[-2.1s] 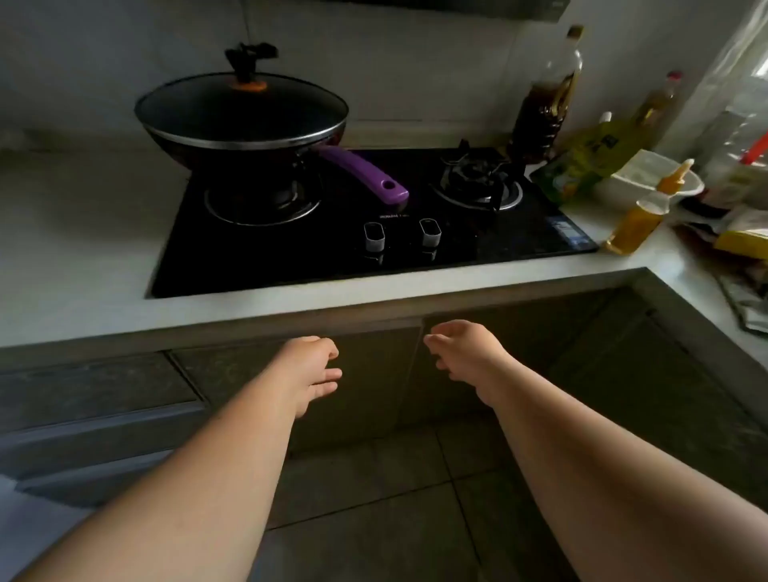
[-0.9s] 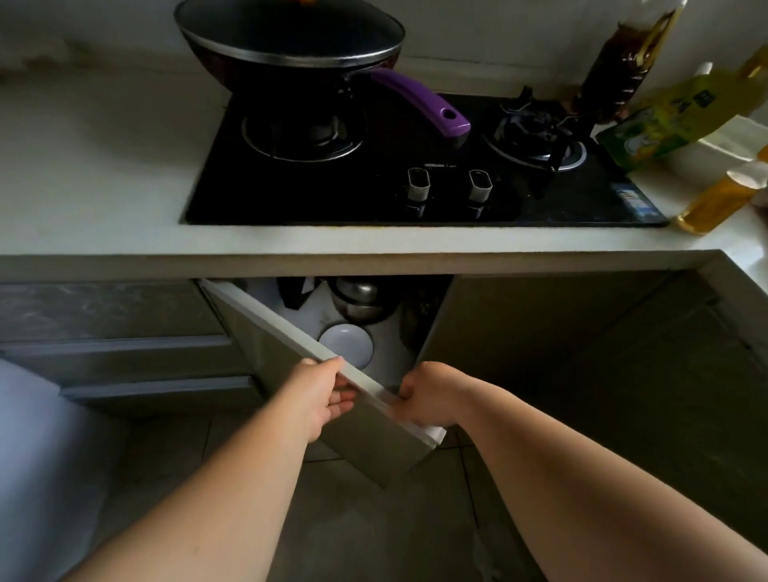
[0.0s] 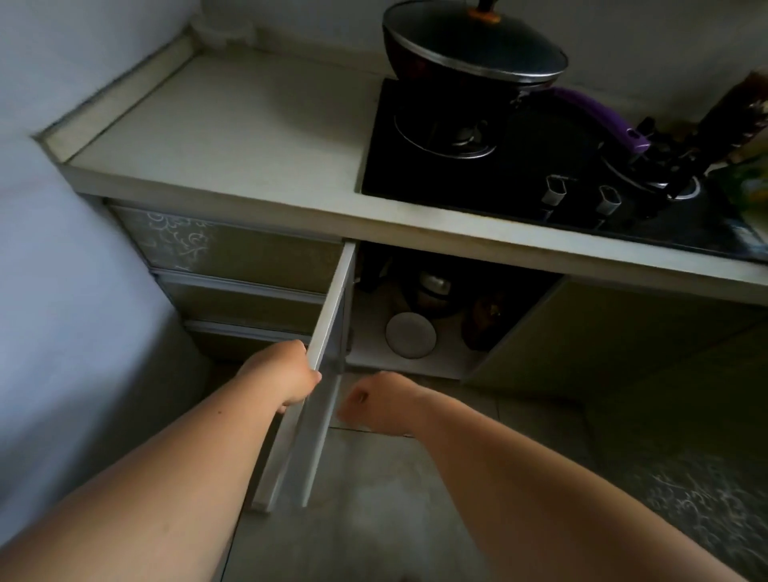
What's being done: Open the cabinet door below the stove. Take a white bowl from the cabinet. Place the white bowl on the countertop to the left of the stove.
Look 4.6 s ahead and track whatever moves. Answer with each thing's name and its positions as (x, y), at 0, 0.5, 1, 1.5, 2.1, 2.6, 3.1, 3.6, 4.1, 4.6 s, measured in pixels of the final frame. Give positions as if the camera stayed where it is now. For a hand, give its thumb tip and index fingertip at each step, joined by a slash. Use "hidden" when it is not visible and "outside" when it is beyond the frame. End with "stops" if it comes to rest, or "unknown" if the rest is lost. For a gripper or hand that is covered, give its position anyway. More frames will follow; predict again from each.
olive-green cabinet door with silver edge: (314, 402) (304, 402) (279, 353) stops
white shallow bowl with dark rim: (410, 335) (410, 335) (410, 335) (410, 335) (410, 335) (410, 337) (412, 341) (434, 342) (408, 293) (321, 170)
left hand: (317, 369)/(303, 358) (340, 316)/(324, 288) (405, 335)/(402, 329) (384, 358)/(385, 358) (375, 357)/(379, 357) (362, 362)/(367, 362) (388, 349)/(371, 347) (401, 357)/(400, 345) (360, 324)/(342, 308) (265, 186)/(275, 177)
right hand: (339, 410)/(350, 408) (404, 352)/(409, 358) (455, 338)/(453, 344) (426, 361)/(426, 362) (422, 356)/(422, 350) (415, 354)/(409, 357) (436, 361)/(436, 360) (485, 368)/(475, 368) (488, 312)/(475, 319) (385, 187)/(374, 190)

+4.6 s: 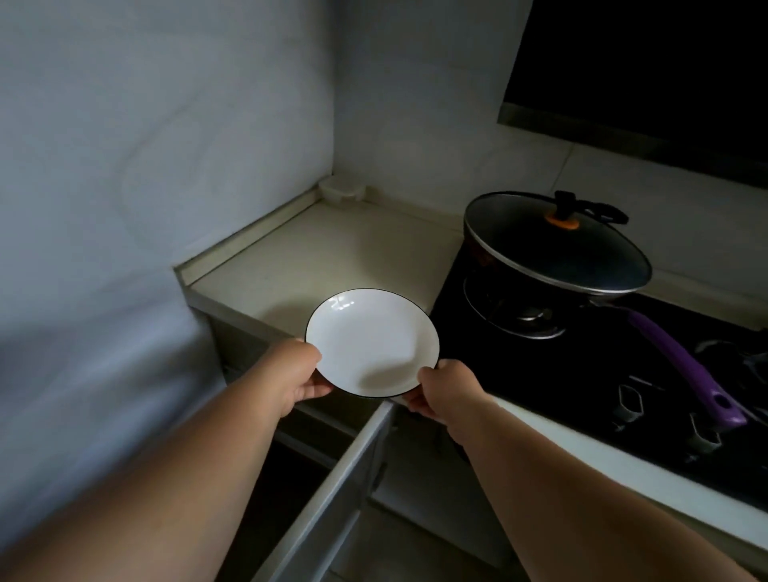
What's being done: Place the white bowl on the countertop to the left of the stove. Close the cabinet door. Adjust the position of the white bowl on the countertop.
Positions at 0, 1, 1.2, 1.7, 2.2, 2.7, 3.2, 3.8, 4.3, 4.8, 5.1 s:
olive-green cabinet door with silver edge: (336, 510) (336, 510) (336, 510) (301, 544) (339, 556) outside (459, 525) (456, 522) (439, 494) stops
white shallow bowl with dark rim: (372, 342) (359, 297) stops
left hand: (317, 355)/(328, 345) (306, 305)/(301, 299) (310, 339)/(313, 332) (310, 529)/(299, 503) (361, 568)/(352, 551) (496, 561)/(477, 546) (557, 499)/(537, 483) (539, 492)/(540, 471) (495, 460)/(497, 447) (355, 340)/(364, 336) (294, 283)/(294, 280)
right hand: (426, 377)/(416, 373) (402, 331)/(402, 332) (419, 354)/(410, 359) (433, 512)/(423, 512) outside outside (616, 567)/(602, 566) (612, 550)/(605, 492) (582, 523)/(566, 510) (447, 373)/(439, 363) (390, 318)/(401, 308)

